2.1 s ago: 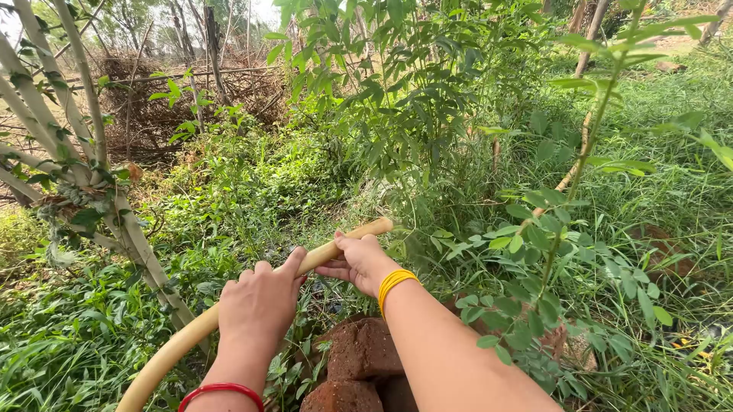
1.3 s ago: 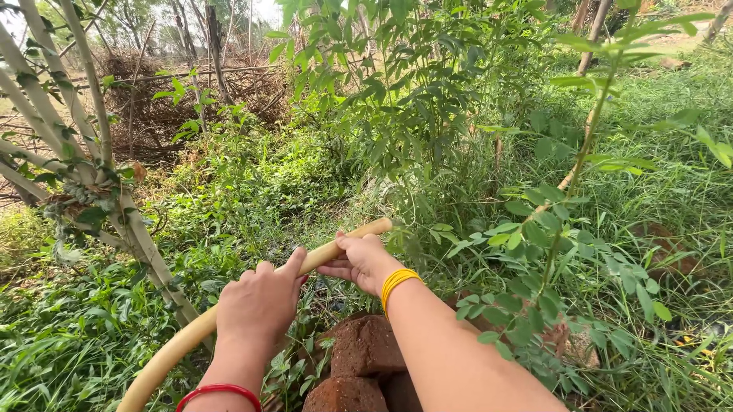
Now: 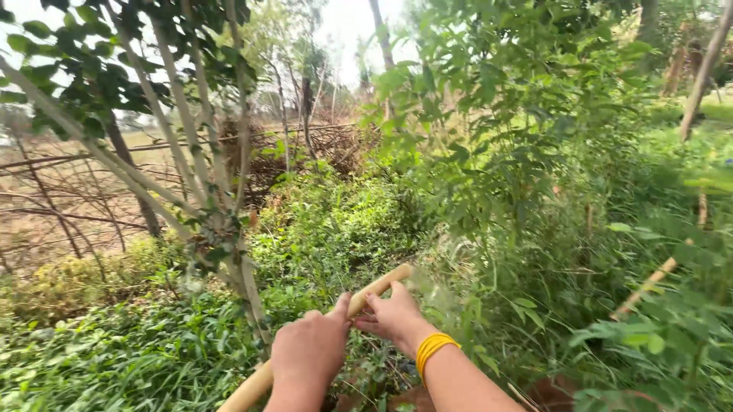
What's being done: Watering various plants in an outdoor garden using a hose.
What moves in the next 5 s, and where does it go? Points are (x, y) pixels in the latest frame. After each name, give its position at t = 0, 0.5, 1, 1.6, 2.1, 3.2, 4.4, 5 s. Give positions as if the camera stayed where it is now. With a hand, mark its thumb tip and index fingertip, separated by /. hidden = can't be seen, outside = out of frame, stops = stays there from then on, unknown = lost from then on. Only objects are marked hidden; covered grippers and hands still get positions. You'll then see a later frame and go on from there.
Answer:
tan garden hose: (357, 302) (326, 287) (331, 296) (333, 303) (329, 328) (296, 288) (281, 305) (312, 315)
left hand: (335, 324)/(345, 295) (303, 318)/(306, 295) (303, 325)/(310, 303) (308, 332)/(314, 309) (314, 335)/(311, 339) (313, 291)/(317, 308) (281, 284)/(287, 288) (313, 291)/(315, 292)
right hand: (368, 295)/(374, 285) (318, 296)/(330, 287) (321, 303)/(331, 293) (325, 309)/(335, 301) (334, 321)/(335, 326) (312, 294)/(306, 318) (270, 315)/(267, 324) (298, 336)/(303, 322)

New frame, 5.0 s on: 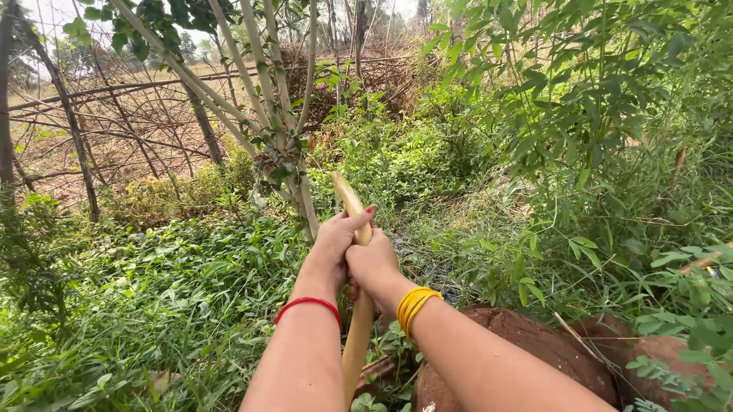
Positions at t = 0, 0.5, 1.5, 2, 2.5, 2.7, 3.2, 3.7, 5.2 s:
tan garden hose: (363, 232) (360, 232) (360, 229) (357, 308) (202, 268) (203, 271) (193, 277) (187, 281) (186, 303)
left hand: (365, 209)/(366, 212) (370, 226)/(363, 215) (377, 231)/(374, 249) (313, 248)/(325, 262) (185, 240)/(184, 243) (184, 238)/(184, 239) (136, 253)/(149, 250) (124, 251)/(140, 249) (121, 279)/(149, 277)
right hand: (351, 249)/(355, 238) (352, 252)/(355, 245) (357, 258)/(354, 265) (307, 276)/(308, 288) (181, 284)/(192, 275) (181, 288)/(189, 261) (180, 298)/(191, 259) (188, 309)/(187, 258) (186, 334)/(178, 285)

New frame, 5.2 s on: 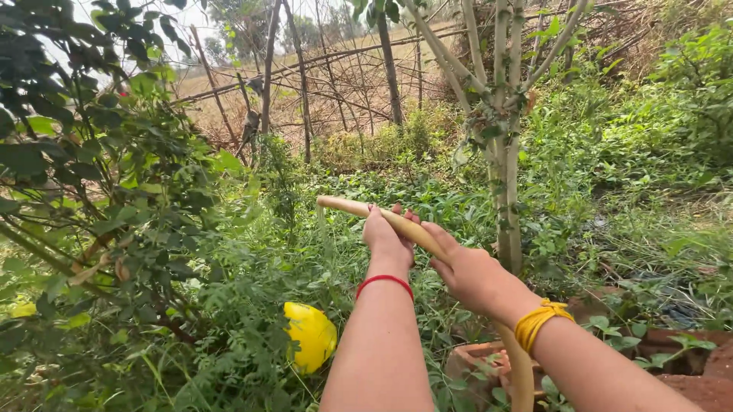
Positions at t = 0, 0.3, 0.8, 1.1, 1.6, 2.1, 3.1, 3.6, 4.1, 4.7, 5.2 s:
left hand: (371, 206)/(387, 209) (368, 208)/(384, 209) (370, 208)/(387, 208) (369, 211)/(387, 210) (368, 212)/(385, 211) (367, 212)/(384, 211) (366, 215)/(382, 215) (365, 216)/(382, 217) (365, 218)/(383, 218) (363, 219)/(379, 219) (360, 221)/(376, 221)

